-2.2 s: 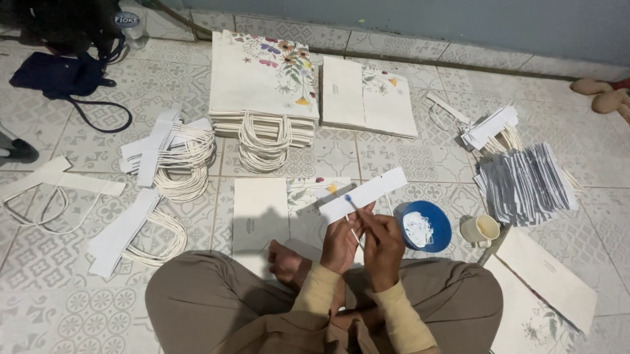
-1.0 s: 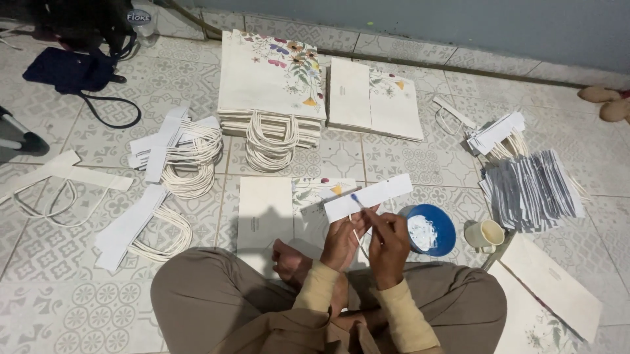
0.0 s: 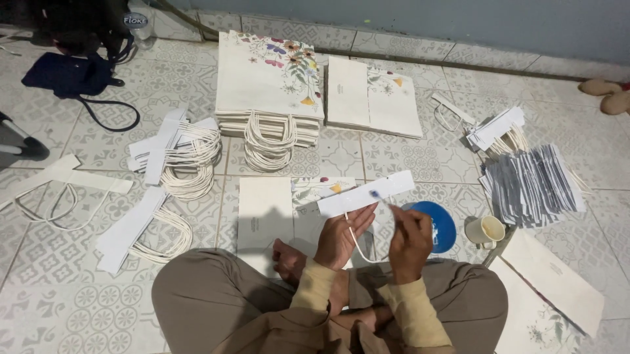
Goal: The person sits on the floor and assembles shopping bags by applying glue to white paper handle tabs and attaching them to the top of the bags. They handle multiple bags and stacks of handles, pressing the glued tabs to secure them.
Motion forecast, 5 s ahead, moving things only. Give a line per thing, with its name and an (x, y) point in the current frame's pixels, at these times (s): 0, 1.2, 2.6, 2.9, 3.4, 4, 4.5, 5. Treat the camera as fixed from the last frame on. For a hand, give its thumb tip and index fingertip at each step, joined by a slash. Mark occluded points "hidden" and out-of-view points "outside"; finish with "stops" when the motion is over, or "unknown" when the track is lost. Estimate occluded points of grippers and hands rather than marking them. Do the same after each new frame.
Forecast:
white paper handle with cord loop: (366, 196) (367, 198) (371, 200) (371, 201) (371, 201) (377, 207) (374, 195) (456, 193)
small blue-tipped glue brush: (388, 204) (369, 214) (389, 211) (394, 208) (362, 222) (342, 222) (436, 230) hidden
left hand: (352, 221)/(368, 206) (349, 224)/(366, 211) (352, 224)/(368, 213) (353, 224)/(369, 212) (351, 227)/(363, 213) (360, 222)/(366, 222) (352, 212)/(357, 216) (370, 245)/(350, 215)
right hand: (397, 219)/(387, 209) (387, 222)/(373, 215) (410, 219)/(394, 212) (411, 219)/(397, 211) (377, 241)/(367, 224) (365, 226)/(348, 221) (438, 227)/(434, 222) (444, 213)/(433, 213)

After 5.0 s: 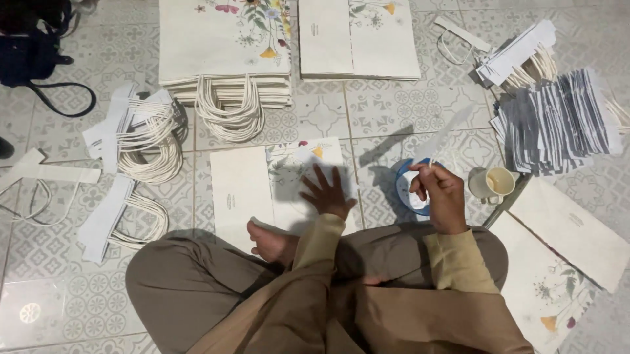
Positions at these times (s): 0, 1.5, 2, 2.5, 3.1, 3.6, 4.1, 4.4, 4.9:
white paper handle with cord loop: (440, 143) (355, 184) (357, 183) (366, 180) (359, 190) (352, 184) stops
white paper handle with cord loop: (185, 190) (185, 190) (290, 173) (298, 161) stops
left hand: (357, 200)/(335, 170) (322, 191)/(330, 170) (333, 191)/(318, 175) (339, 183)/(316, 166) (327, 181)/(324, 176) (326, 180)/(321, 182) stops
right hand: (425, 167)/(413, 167) (378, 185)/(379, 188) (382, 181)/(378, 184) (394, 181)/(389, 184) (385, 191)/(380, 193) (373, 188)/(373, 190) (349, 199)/(347, 190) stops

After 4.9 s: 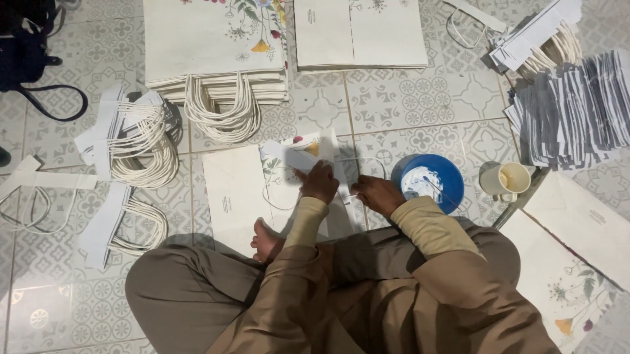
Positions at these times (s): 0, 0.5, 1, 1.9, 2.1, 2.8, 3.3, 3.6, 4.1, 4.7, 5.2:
white paper handle with cord loop: (355, 185) (355, 185) (360, 179) (361, 181) (361, 182) (356, 177) (353, 172) (353, 175) stops
white paper handle with cord loop: (296, 158) (296, 158) (305, 160) (299, 146) (299, 146) (299, 146) (297, 159) (128, 269) (251, 198) (341, 199) (324, 214)
floral paper bag: (274, 193) (273, 194) (276, 193) (276, 193) (276, 193) (276, 193) (268, 192) (243, 186) (262, 192) stops
left hand: (333, 181)/(330, 180) (334, 182)/(331, 181) (345, 183)/(336, 163) (359, 180)/(340, 154) (359, 180)/(340, 153) (347, 172)/(336, 150) (258, 176)/(262, 174) (141, 241)/(166, 228) (278, 216)/(290, 216) (314, 239)/(324, 205) (328, 222)/(324, 196)
right hand: (360, 195)/(354, 191) (359, 195)/(353, 197) (359, 195)/(355, 199) (321, 148)/(320, 129) (322, 149)/(323, 131) (323, 145)/(323, 131) (320, 133)/(317, 125) (324, 183)/(307, 182) (320, 219)/(308, 211) (349, 215)/(351, 208) (448, 186)/(450, 189)

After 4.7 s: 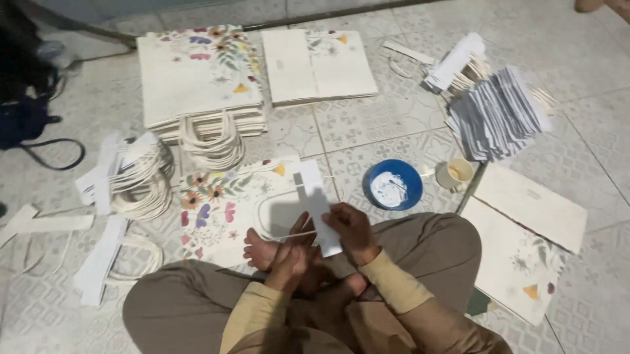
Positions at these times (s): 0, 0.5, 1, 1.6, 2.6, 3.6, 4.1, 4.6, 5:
white paper handle with cord loop: (317, 208) (304, 226) (313, 217) (328, 210) (334, 213) stops
small blue-tipped glue brush: (398, 186) (402, 188) (394, 194) (382, 180) (349, 209) (349, 199) (352, 187) (370, 178) (354, 214)
left hand: (297, 245)/(303, 217) (308, 230)/(302, 207) (317, 222)/(309, 193) (330, 217)/(326, 187) (332, 223)/(333, 188) (332, 225)/(335, 189) stops
right hand: (324, 218)/(326, 214) (410, 192)/(413, 194) (401, 198)/(396, 200) (394, 179)/(388, 179) (368, 207)/(354, 204) (368, 205)/(351, 200) (372, 196)/(357, 190) (385, 189)/(372, 183) (379, 215)/(362, 209)

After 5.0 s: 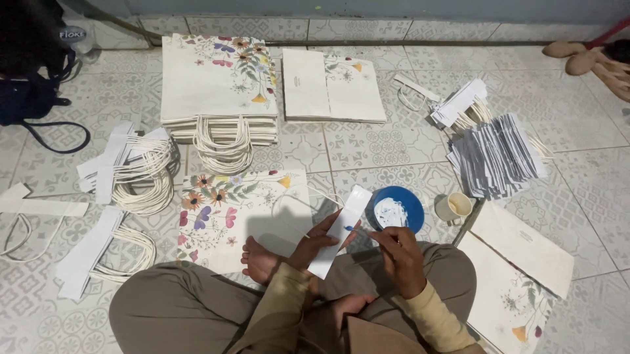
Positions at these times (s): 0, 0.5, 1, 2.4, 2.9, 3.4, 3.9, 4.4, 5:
white paper handle with cord loop: (339, 230) (339, 236) (342, 229) (291, 223) (268, 214) (271, 215) (272, 216) (272, 217) (267, 215)
small blue-tipped glue brush: (362, 231) (376, 223) (402, 214) (308, 222) (279, 229) (409, 214) (405, 200) (277, 220) (271, 234)
left hand: (336, 242)/(341, 210) (336, 244)/(345, 214) (339, 239)/(347, 207) (273, 214)/(295, 199) (248, 210)/(278, 194) (254, 202)/(281, 192) (257, 209)/(274, 187) (246, 205)/(278, 188) (244, 210)/(279, 192)
right hand: (386, 236)/(372, 228) (394, 238)/(382, 227) (414, 218)/(410, 215) (329, 227)/(313, 222) (301, 238)/(286, 229) (419, 206)/(417, 211) (414, 202)/(411, 200) (293, 218)/(281, 216) (291, 241)/(276, 234)

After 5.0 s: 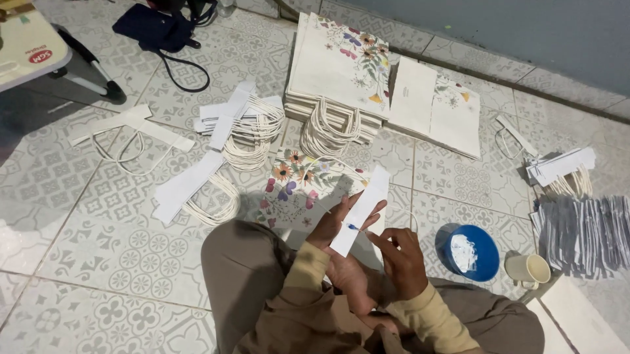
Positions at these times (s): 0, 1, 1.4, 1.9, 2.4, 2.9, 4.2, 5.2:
small blue-tipped glue brush: (364, 231) (374, 228) (393, 213) (454, 227) (464, 260) (368, 237) (376, 231) (374, 259)
left hand: (344, 199)/(374, 193) (345, 197)/(374, 194) (348, 198)/(375, 198) (350, 197)/(376, 198) (360, 197)/(383, 197) (362, 203)/(384, 200) (358, 200)/(383, 196) (355, 201)/(382, 198)
right hand: (380, 244)/(371, 233) (393, 235)/(378, 228) (409, 222)/(397, 214) (462, 245)/(458, 236) (474, 260)/(469, 260) (383, 249)/(376, 238) (387, 248)/(381, 236) (393, 264)/(381, 254)

